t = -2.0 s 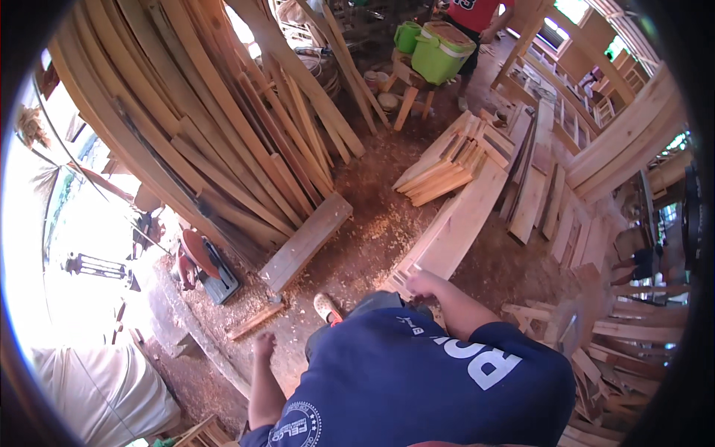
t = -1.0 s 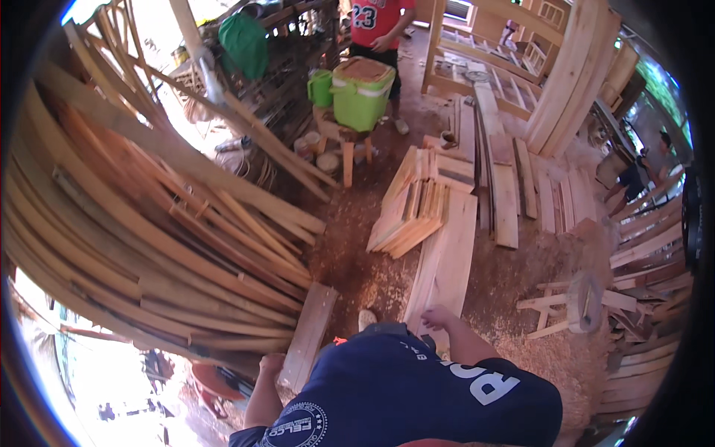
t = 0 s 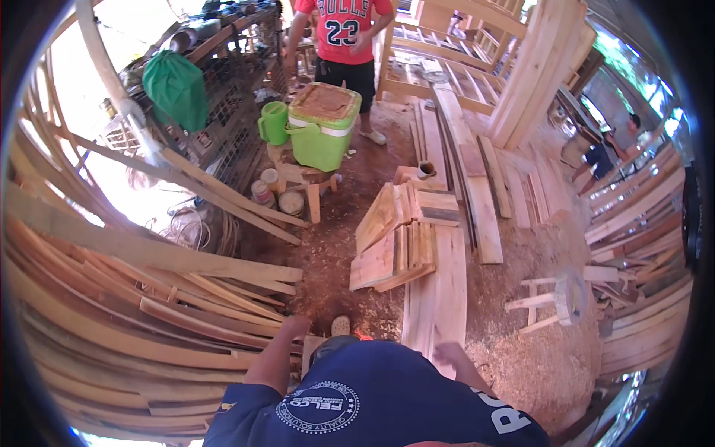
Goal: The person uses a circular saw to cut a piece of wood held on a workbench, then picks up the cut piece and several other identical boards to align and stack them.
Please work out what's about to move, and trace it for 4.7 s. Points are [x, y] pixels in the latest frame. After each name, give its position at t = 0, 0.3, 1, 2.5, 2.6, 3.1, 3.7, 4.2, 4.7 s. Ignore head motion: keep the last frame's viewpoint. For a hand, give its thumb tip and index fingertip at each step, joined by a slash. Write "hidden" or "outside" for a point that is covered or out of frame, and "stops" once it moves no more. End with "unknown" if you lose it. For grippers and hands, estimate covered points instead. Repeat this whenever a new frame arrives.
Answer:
left hand: [304, 328]/[302, 326] [314, 293]/[314, 297] [301, 309]/[297, 311] [334, 316]/[328, 320] [337, 316]/[330, 319] [339, 309]/[332, 313] [340, 317]/[334, 321] [344, 299]/[337, 301] [318, 264]/[315, 266]
right hand: [432, 348]/[431, 349] [427, 324]/[427, 326] [425, 307]/[423, 310] [413, 283]/[414, 286] [421, 286]/[422, 290] [419, 285]/[417, 288] [417, 282]/[416, 283] [430, 285]/[434, 282] [405, 282]/[420, 276]

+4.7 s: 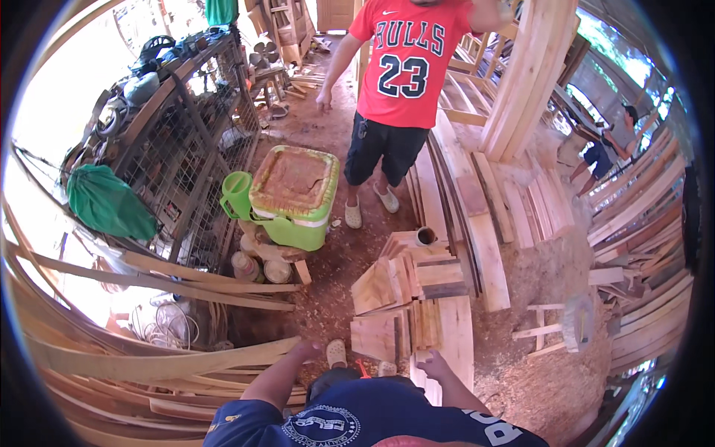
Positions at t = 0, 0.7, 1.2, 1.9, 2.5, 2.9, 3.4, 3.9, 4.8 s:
bundle of short wooden boards: [380, 334] [380, 334] [380, 334] [377, 334] [377, 337] [379, 338] [396, 372] [424, 436] [466, 433]
left hand: [321, 353]/[318, 351] [318, 374]/[313, 368] [284, 368]/[280, 363] [292, 371]/[288, 367] [304, 382]/[300, 380] [329, 359]/[333, 366] unknown
right hand: [414, 365]/[430, 350] [396, 361]/[428, 344] [390, 351]/[427, 342] [379, 338]/[410, 317] [377, 340]/[402, 327] [381, 343]/[405, 323] [415, 415]/[458, 377] outside outside

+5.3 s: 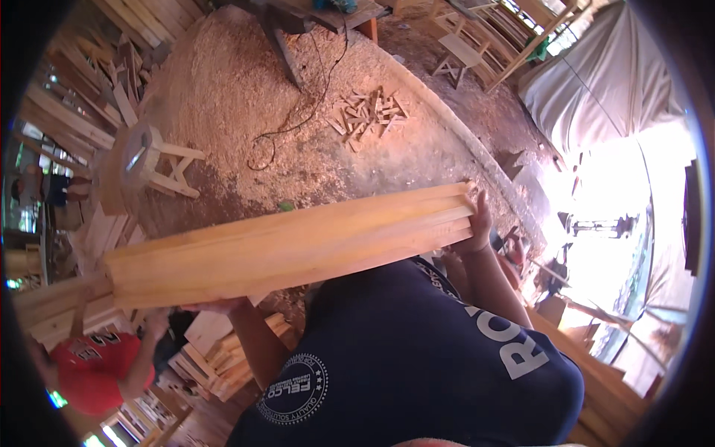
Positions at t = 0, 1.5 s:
bundle of short wooden boards: [293, 246] [213, 68]
left hand: [183, 308]/[182, 266] [136, 128]/[144, 109]
right hand: [481, 193]/[443, 189] [362, 28]/[343, 35]

